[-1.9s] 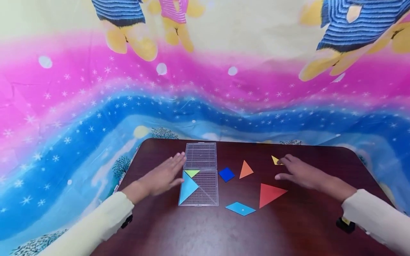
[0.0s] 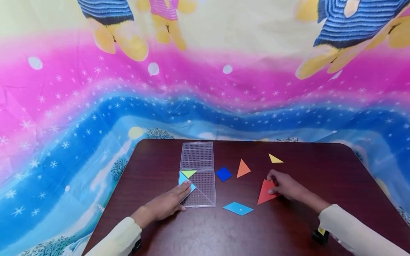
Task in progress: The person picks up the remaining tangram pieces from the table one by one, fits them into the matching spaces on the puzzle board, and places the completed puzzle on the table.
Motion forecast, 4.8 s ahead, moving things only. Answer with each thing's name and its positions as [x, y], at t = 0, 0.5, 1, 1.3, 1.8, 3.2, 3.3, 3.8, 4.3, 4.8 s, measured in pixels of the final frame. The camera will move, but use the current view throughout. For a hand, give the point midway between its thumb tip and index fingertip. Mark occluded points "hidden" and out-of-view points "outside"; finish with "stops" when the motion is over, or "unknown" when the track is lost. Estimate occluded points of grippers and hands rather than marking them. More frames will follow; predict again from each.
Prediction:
large red triangle piece: [268, 192] [270, 187] [247, 185] [235, 185] [216, 188] [197, 198] stops
right hand: [271, 188] [273, 183] [251, 180] [237, 179] [218, 183] [199, 193] stops

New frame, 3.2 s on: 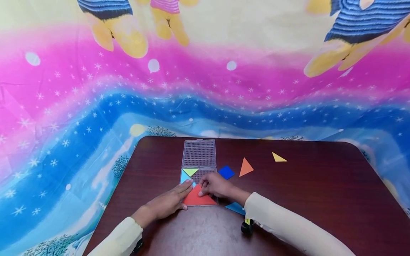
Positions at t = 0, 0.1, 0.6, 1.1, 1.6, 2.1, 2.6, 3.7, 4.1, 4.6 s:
right hand: [201, 192] [200, 193] [200, 192] [200, 192] [199, 191] [200, 190] [201, 189] [247, 207] [238, 209] [235, 207]

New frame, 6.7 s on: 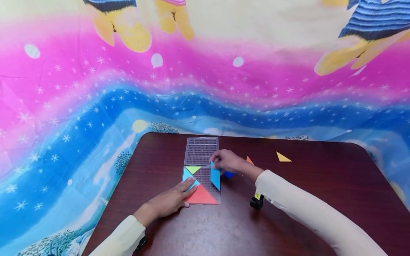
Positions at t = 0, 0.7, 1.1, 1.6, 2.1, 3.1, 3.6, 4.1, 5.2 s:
light blue parallelogram piece: [215, 176] [213, 182] [213, 185] stops
right hand: [214, 165] [212, 172] [211, 175] [212, 177] stops

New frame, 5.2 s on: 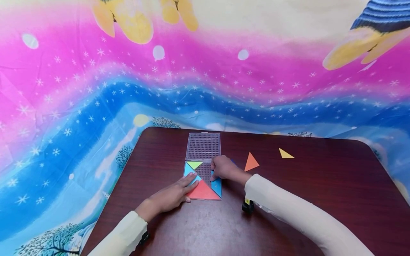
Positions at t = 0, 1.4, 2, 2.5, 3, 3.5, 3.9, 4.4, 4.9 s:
dark blue square piece: hidden [231, 167] [228, 166] [227, 166] [228, 164] [228, 163] [226, 158] [216, 160] [209, 163]
right hand: [213, 176] [251, 157] [231, 170] [232, 166] [231, 160] [230, 158] [227, 154] [218, 155] [211, 159]

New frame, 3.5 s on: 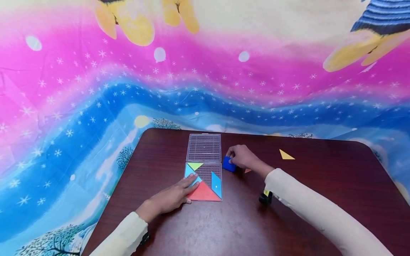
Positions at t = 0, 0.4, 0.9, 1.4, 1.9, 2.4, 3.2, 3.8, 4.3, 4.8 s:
dark blue square piece: [229, 164] [227, 159] [217, 161] [209, 164] [204, 170] stops
right hand: [230, 159] [228, 155] [218, 156] [212, 160] [206, 165] [205, 166] [206, 166] [205, 167] [206, 167] [213, 162]

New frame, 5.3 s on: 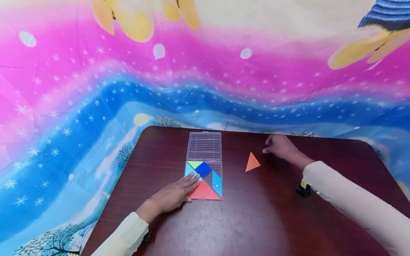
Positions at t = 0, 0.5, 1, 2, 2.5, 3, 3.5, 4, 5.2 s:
small yellow triangle piece: [287, 154] [287, 154] [284, 153] [286, 155] [283, 151] [269, 150] [257, 148] [243, 150] [219, 159]
right hand: [267, 148] [287, 151] [286, 156] [288, 154] [285, 149] [272, 147] [259, 145] [247, 148] [222, 158]

